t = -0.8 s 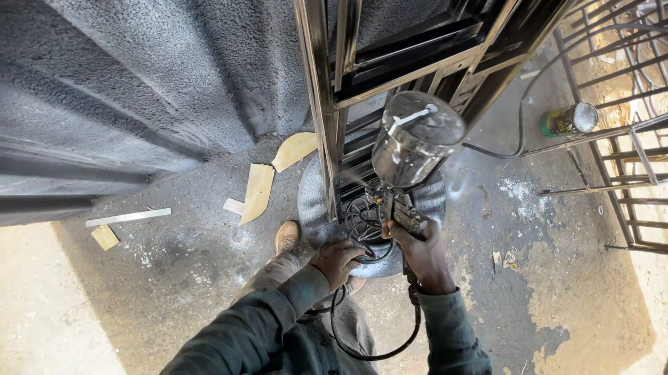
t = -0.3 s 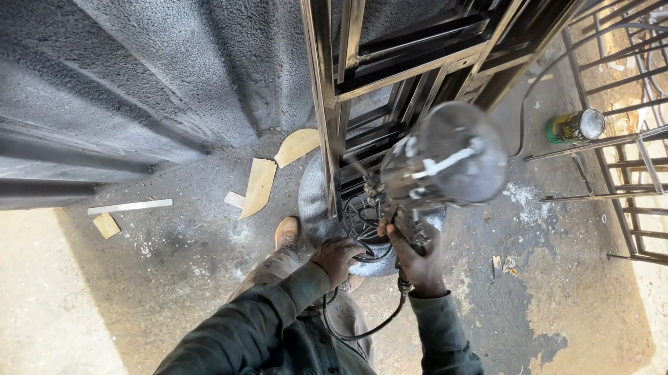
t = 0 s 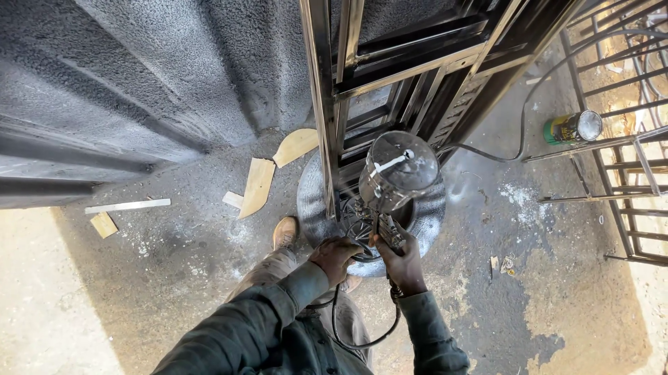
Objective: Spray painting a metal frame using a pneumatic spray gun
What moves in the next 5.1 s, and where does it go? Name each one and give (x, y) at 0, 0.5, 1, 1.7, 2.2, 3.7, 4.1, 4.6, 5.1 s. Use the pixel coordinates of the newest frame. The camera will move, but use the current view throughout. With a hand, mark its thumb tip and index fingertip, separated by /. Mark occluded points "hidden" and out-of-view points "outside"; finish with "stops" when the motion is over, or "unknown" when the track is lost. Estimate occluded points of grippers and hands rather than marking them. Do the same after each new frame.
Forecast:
metal spray gun with paint cup: (390, 195) (422, 158) (442, 142) (450, 142) (424, 151) (362, 160) (368, 154) (376, 155) (419, 139)
left hand: (355, 260)/(363, 251) (357, 253)/(364, 246) (354, 248)/(363, 241) (352, 245)/(361, 240) (350, 241)/(356, 236) (343, 252)/(356, 246) (343, 253)/(355, 246) (344, 254)/(354, 246) (350, 241)/(358, 237)
right hand: (373, 241)/(370, 234) (395, 211)/(393, 206) (410, 193)/(412, 194) (414, 198)/(411, 199) (394, 185)/(400, 177) (385, 195)/(392, 169) (393, 195)/(399, 164) (388, 196)/(395, 170) (399, 191)/(399, 184)

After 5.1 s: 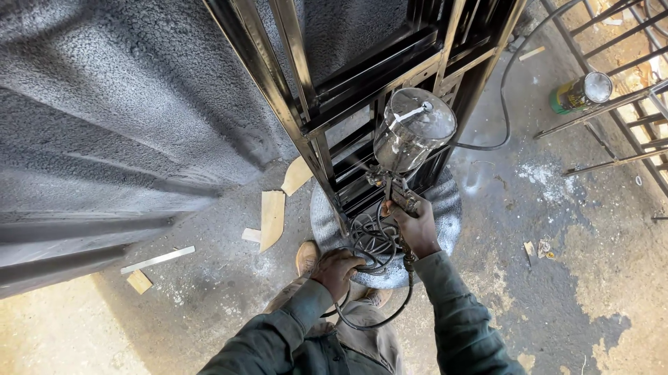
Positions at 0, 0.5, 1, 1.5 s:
metal spray gun with paint cup: (403, 154) (410, 157) (429, 158) (478, 133)
coiled black air hose: (368, 253) (366, 254) (369, 250) (394, 245)
left hand: (358, 265)/(366, 260) (353, 266)/(361, 261) (356, 259)/(366, 252) (379, 250)/(382, 243)
right hand: (394, 209)/(393, 201) (392, 211)/(388, 207) (393, 212)/(402, 202) (470, 205)/(443, 187)

